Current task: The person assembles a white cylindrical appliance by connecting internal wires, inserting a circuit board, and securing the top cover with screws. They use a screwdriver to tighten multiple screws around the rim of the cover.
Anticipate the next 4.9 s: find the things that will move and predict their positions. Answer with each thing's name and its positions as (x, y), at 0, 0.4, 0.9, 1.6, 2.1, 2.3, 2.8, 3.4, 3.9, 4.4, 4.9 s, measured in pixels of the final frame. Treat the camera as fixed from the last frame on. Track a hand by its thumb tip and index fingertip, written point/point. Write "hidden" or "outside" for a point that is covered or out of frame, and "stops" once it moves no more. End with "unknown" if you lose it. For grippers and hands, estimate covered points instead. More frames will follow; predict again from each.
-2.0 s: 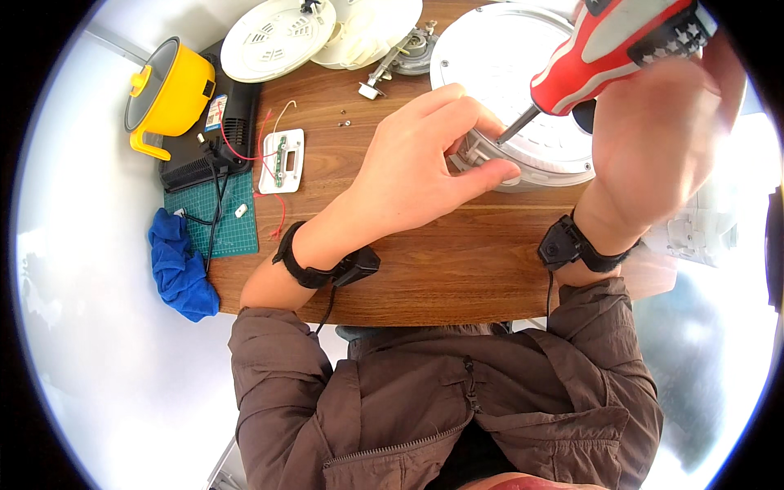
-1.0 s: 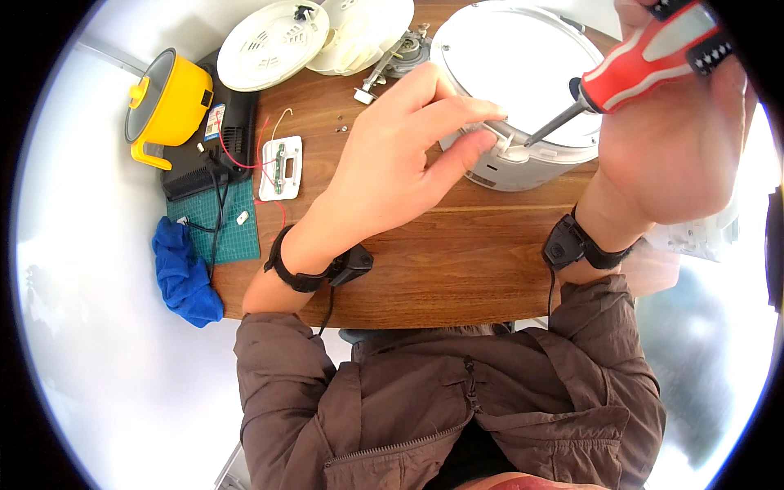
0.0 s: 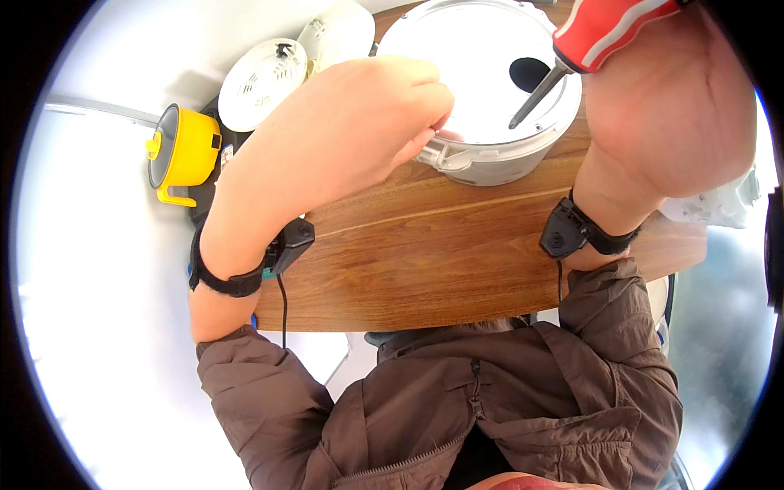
left hand: (419, 126)/(416, 117) (417, 138)/(415, 133) (414, 118)/(414, 115) (417, 120)/(407, 114) (425, 122)/(404, 118) (425, 122)/(403, 120) (436, 129)/(415, 123) (417, 116)/(421, 107) (424, 134)/(434, 127) (421, 130)/(421, 124) (429, 132)/(420, 124)

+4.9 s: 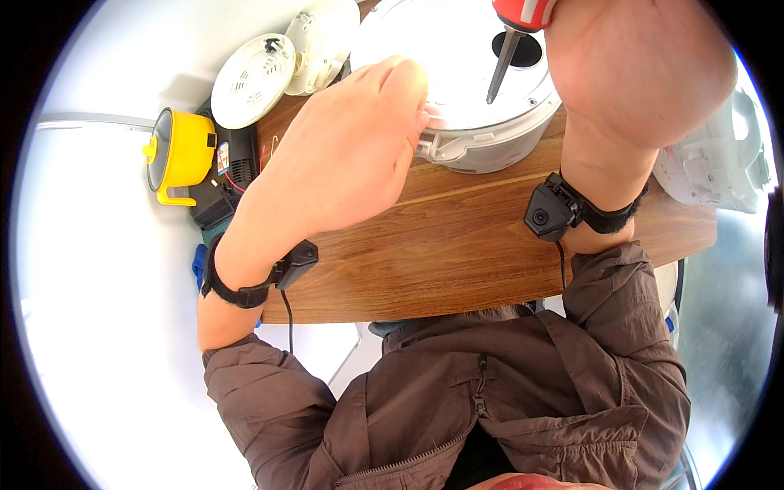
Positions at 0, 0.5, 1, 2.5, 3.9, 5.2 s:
stars-and-stripes screwdriver: hidden (523, 20) (521, 24) (386, 26) (329, 9) (374, 35)
white cylindrical rice cooker: (459, 80) (460, 80) (463, 84) (443, 84) (467, 132) (458, 88)
small metal screw: hidden hidden hidden (429, 123) (425, 143) (424, 127)
left hand: (413, 115)/(403, 107) (408, 118)/(421, 109) (411, 121)/(417, 116) (414, 130)/(410, 119) (410, 145)/(412, 129) (410, 135)/(406, 117)

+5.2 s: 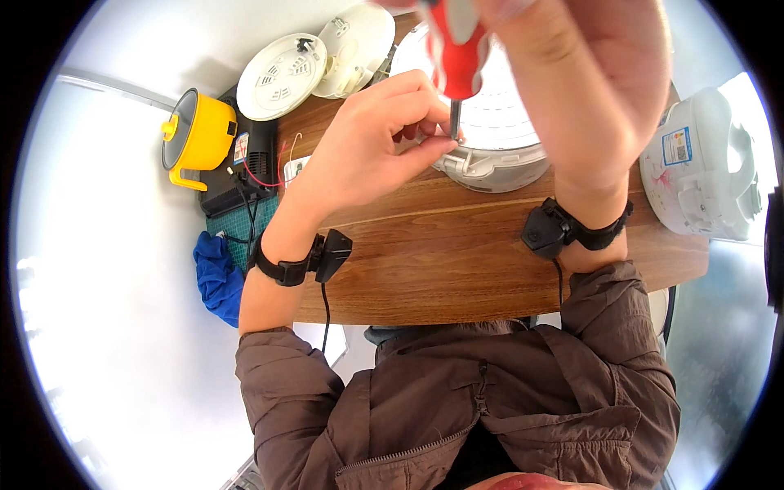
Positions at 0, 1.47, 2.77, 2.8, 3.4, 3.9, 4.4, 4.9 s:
stars-and-stripes screwdriver: (458, 55) (514, 45) (497, 48) (497, 48) (468, 50) (468, 52) (457, 30) (534, 22)
white cylindrical rice cooker: (490, 110) (500, 107) (494, 103) (494, 104) (489, 103) (485, 105) (475, 86) (467, 94)
small metal screw: (456, 141) hidden hidden hidden hidden (450, 122) (470, 123) (475, 118)
left hand: (441, 146)/(441, 129) (445, 136)/(449, 131) (431, 115)/(419, 108) (431, 115)/(419, 108) (434, 134)/(440, 116) (433, 124)/(444, 117) (454, 124)/(460, 115) (461, 119)/(465, 112)

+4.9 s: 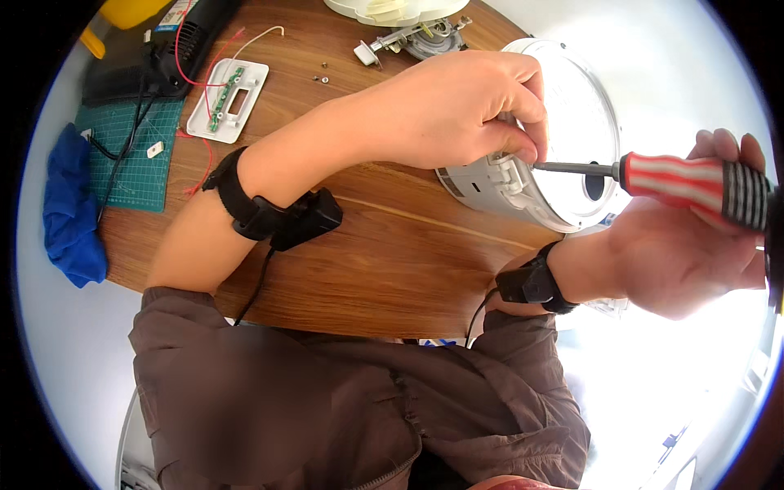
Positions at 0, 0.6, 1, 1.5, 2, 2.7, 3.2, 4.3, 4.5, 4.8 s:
stars-and-stripes screwdriver: (668, 180) (659, 174) (658, 158) (656, 166) (659, 164) (684, 213) (693, 187) (702, 151) (696, 102) (671, 98)
white cylindrical rice cooker: (545, 141) (539, 144) (540, 142) (541, 141) (543, 144) (545, 144) (564, 141) (552, 140) (549, 138) (543, 139)
left hand: (520, 155)/(528, 151) (526, 156)/(528, 152) (524, 152)/(528, 151) (524, 152)/(528, 151) (525, 154)/(528, 153) (525, 155)/(530, 154) (515, 151)/(522, 147) (510, 78)/(531, 55) (503, 82)/(531, 69) (501, 108)/(516, 81)

